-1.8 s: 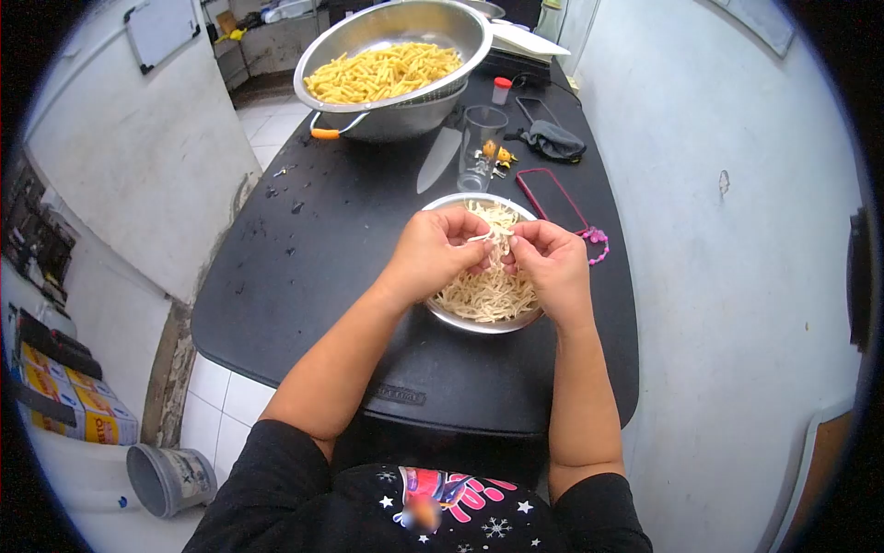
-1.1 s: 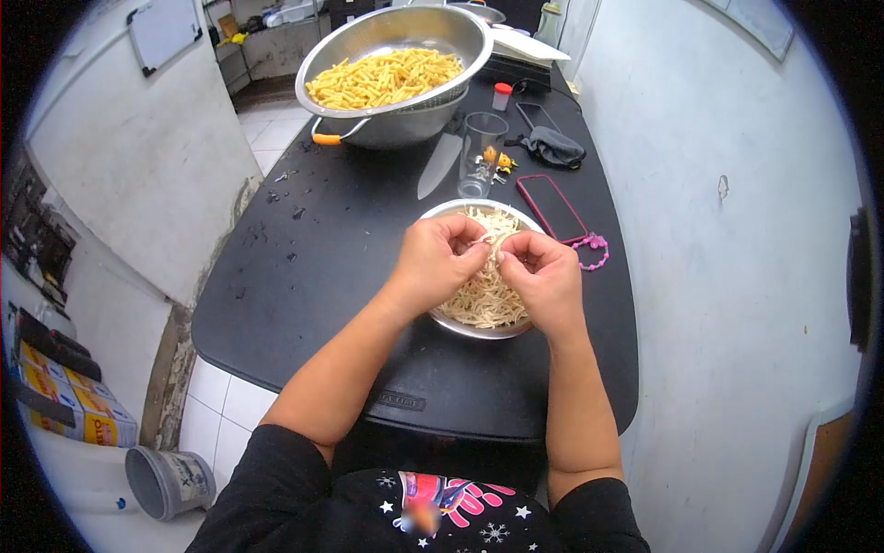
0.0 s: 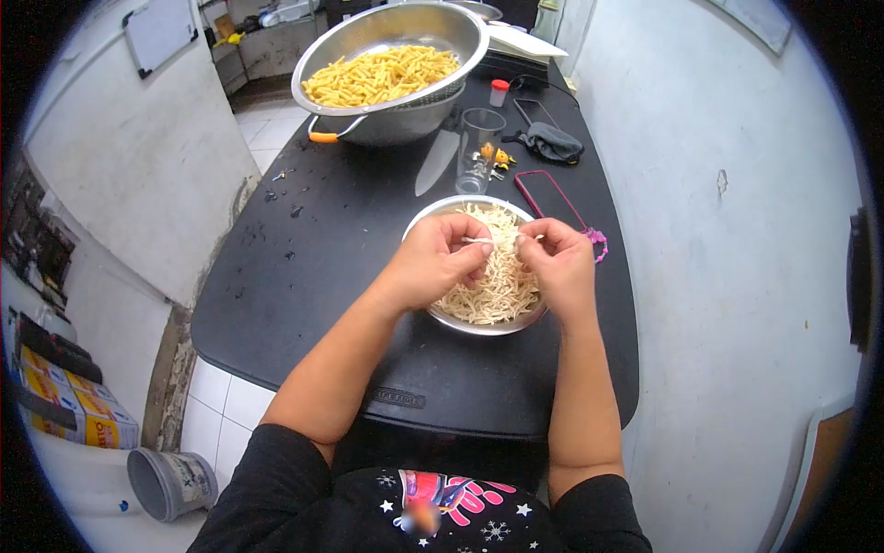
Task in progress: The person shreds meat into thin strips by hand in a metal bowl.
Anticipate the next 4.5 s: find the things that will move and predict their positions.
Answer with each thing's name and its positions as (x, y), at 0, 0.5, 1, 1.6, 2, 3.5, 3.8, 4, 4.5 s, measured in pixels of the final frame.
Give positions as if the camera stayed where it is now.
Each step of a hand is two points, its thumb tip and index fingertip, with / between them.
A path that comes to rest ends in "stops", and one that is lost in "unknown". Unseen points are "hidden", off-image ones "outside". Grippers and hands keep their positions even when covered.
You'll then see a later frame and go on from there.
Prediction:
pale shredded meat: (495, 242) (494, 244) (491, 246) (493, 246) (487, 236) (488, 262) (494, 255) stops
left hand: (493, 250)/(492, 247) (493, 247)/(490, 249) (492, 247)/(491, 249) (493, 246)/(491, 252) (487, 241)/(486, 248) (475, 264)/(468, 256) (488, 261)/(480, 253) (488, 259)/(484, 258) (493, 252)/(488, 251)
right hand: (518, 239)/(517, 239) (502, 248)/(500, 249) (497, 256)/(498, 255) (498, 254)/(499, 251) (518, 246)/(519, 246) (507, 264)/(508, 255) (498, 262)/(502, 256) (499, 258)/(501, 255) (501, 252)/(501, 250)

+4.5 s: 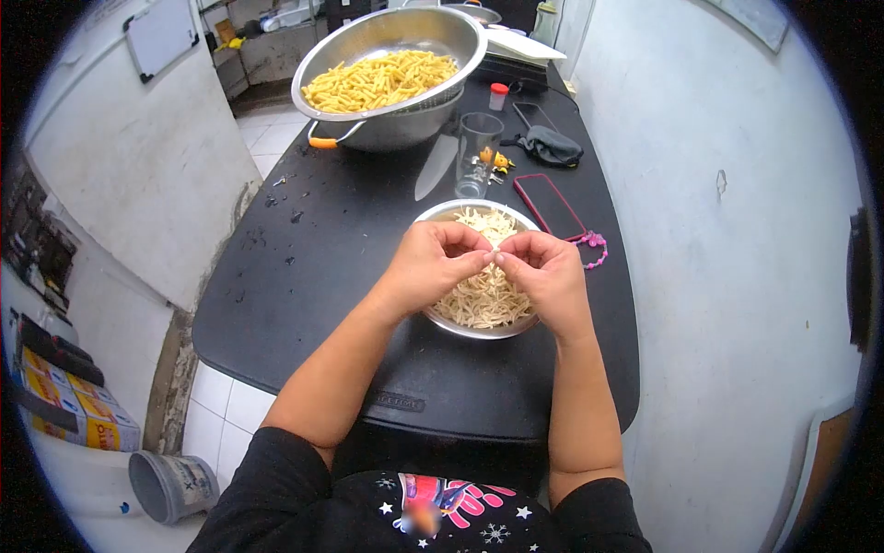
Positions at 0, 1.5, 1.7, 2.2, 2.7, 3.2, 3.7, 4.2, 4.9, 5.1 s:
right hand: (499, 256)/(498, 255) (495, 257)/(493, 254) (514, 246)/(512, 244) (499, 253)/(495, 249) (528, 241)/(526, 240) (501, 256)/(500, 255) (505, 257)/(503, 253) (509, 254)/(508, 255) (514, 256)/(509, 251) (499, 261)/(496, 259)

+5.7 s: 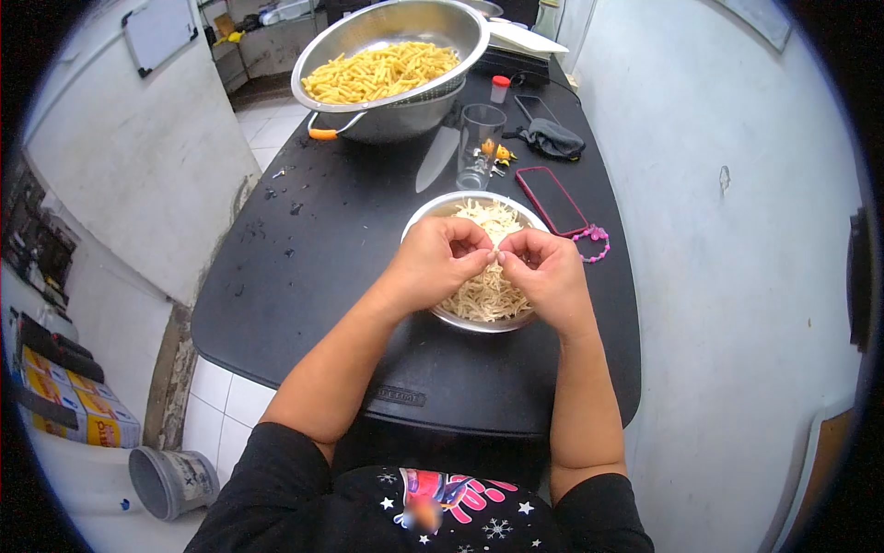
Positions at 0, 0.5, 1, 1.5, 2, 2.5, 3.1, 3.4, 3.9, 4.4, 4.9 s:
pale shredded meat: (496, 254) (495, 251) (487, 251) (491, 247) (497, 242) (505, 248) (503, 243) (506, 239) (483, 246) (481, 236) (492, 239)
left hand: (492, 257)/(485, 256) (492, 254)/(485, 252) (473, 252)/(471, 238) (478, 243)/(477, 246) (488, 244)/(489, 245) (495, 249)/(490, 245) (499, 248)/(491, 252) (493, 244)/(490, 247) (458, 257)/(469, 237) (454, 230)/(464, 212) (476, 242)/(494, 235)
right hand: (500, 258)/(500, 256) (503, 257)/(500, 250) (519, 254)/(514, 247) (502, 255)/(502, 247) (498, 250)/(497, 244) (506, 249)/(501, 245) (509, 249)/(510, 241) (515, 243)/(511, 238) (498, 286)/(493, 253) (512, 256)/(506, 227) (510, 243)/(511, 228)

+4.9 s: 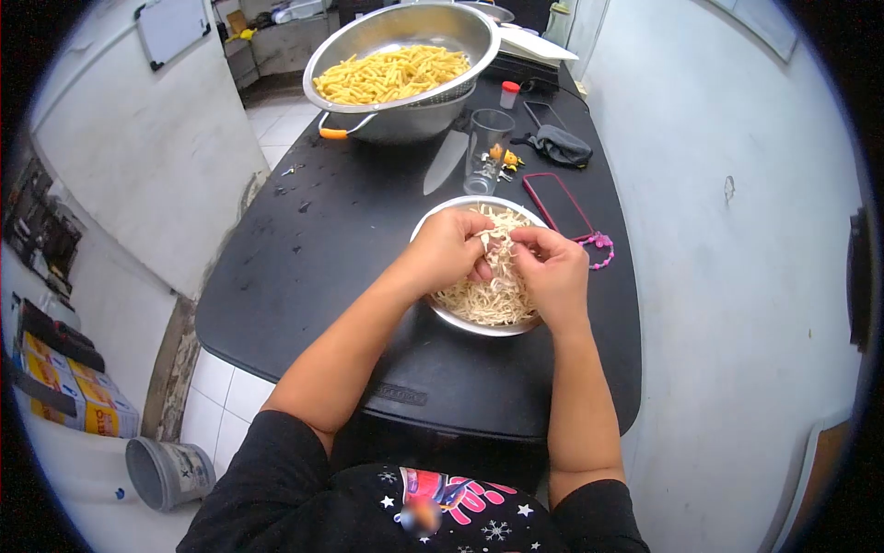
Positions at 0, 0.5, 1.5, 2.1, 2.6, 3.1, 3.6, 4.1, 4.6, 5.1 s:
left hand: (482, 245)/(499, 239) (466, 235)/(476, 225) (501, 254)/(496, 252) (496, 251)/(492, 250) (495, 258)/(489, 255) (498, 256)/(493, 256) (491, 253)/(487, 251) (493, 256)/(490, 255) (465, 241)/(466, 235) (493, 255)/(489, 253)
right hand: (515, 248)/(517, 232) (500, 278)/(504, 271) (510, 249)/(508, 245) (508, 254)/(509, 253) (510, 257)/(513, 256) (503, 255)/(503, 255) (513, 251)/(513, 248) (502, 256)/(502, 253) (530, 254)/(525, 247) (512, 259)/(510, 249)

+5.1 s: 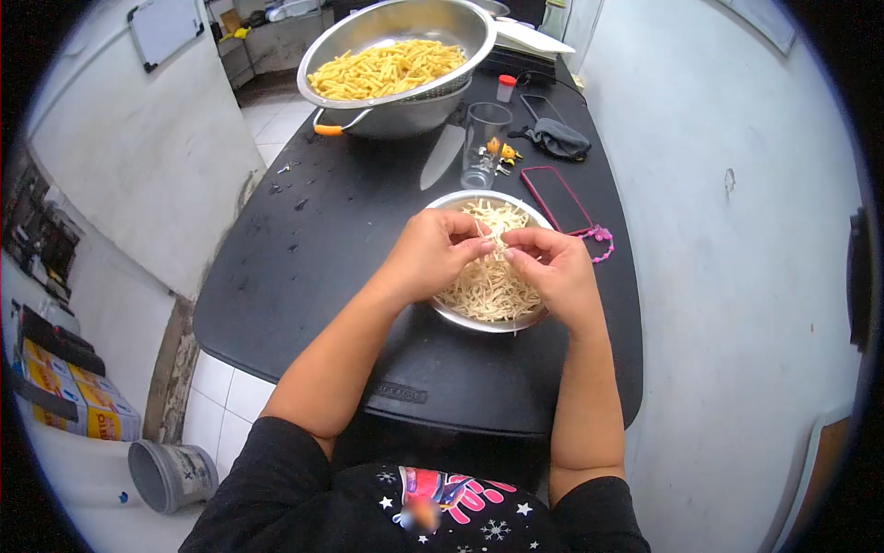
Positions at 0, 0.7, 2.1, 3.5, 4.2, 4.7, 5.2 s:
left hand: (491, 249)/(487, 247) (497, 239)/(493, 234) (498, 244)/(495, 242) (466, 248)/(467, 243) (495, 246)/(488, 242) (495, 243)/(489, 219) (499, 244)/(494, 241)
right hand: (511, 253)/(509, 243) (509, 242)/(508, 235) (510, 245)/(508, 243) (534, 251)/(529, 243) (521, 247)/(519, 240) (510, 242)/(505, 230) (511, 245)/(508, 237)

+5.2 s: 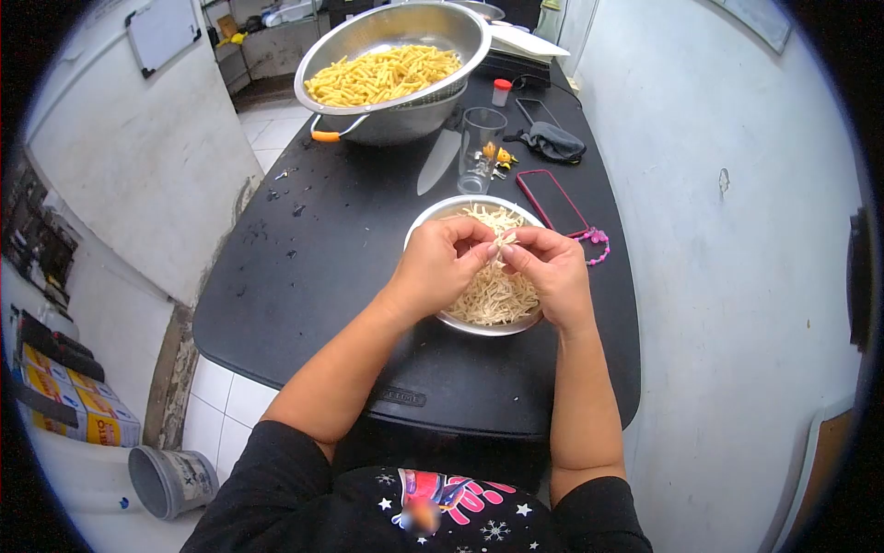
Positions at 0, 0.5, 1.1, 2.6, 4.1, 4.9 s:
pale shredded meat: (501, 243) (505, 239) (497, 243) (477, 238) (492, 237) (491, 239)
left hand: (495, 248)/(491, 245) (489, 241)/(488, 242) (468, 240)/(471, 237) (446, 249)/(447, 245) (490, 238)/(486, 234) (485, 240)/(480, 236)
right hand: (507, 249)/(504, 241) (518, 249)/(515, 242) (512, 254)/(516, 222) (501, 238)/(509, 230) (501, 240)/(497, 234) (496, 237)/(495, 238)

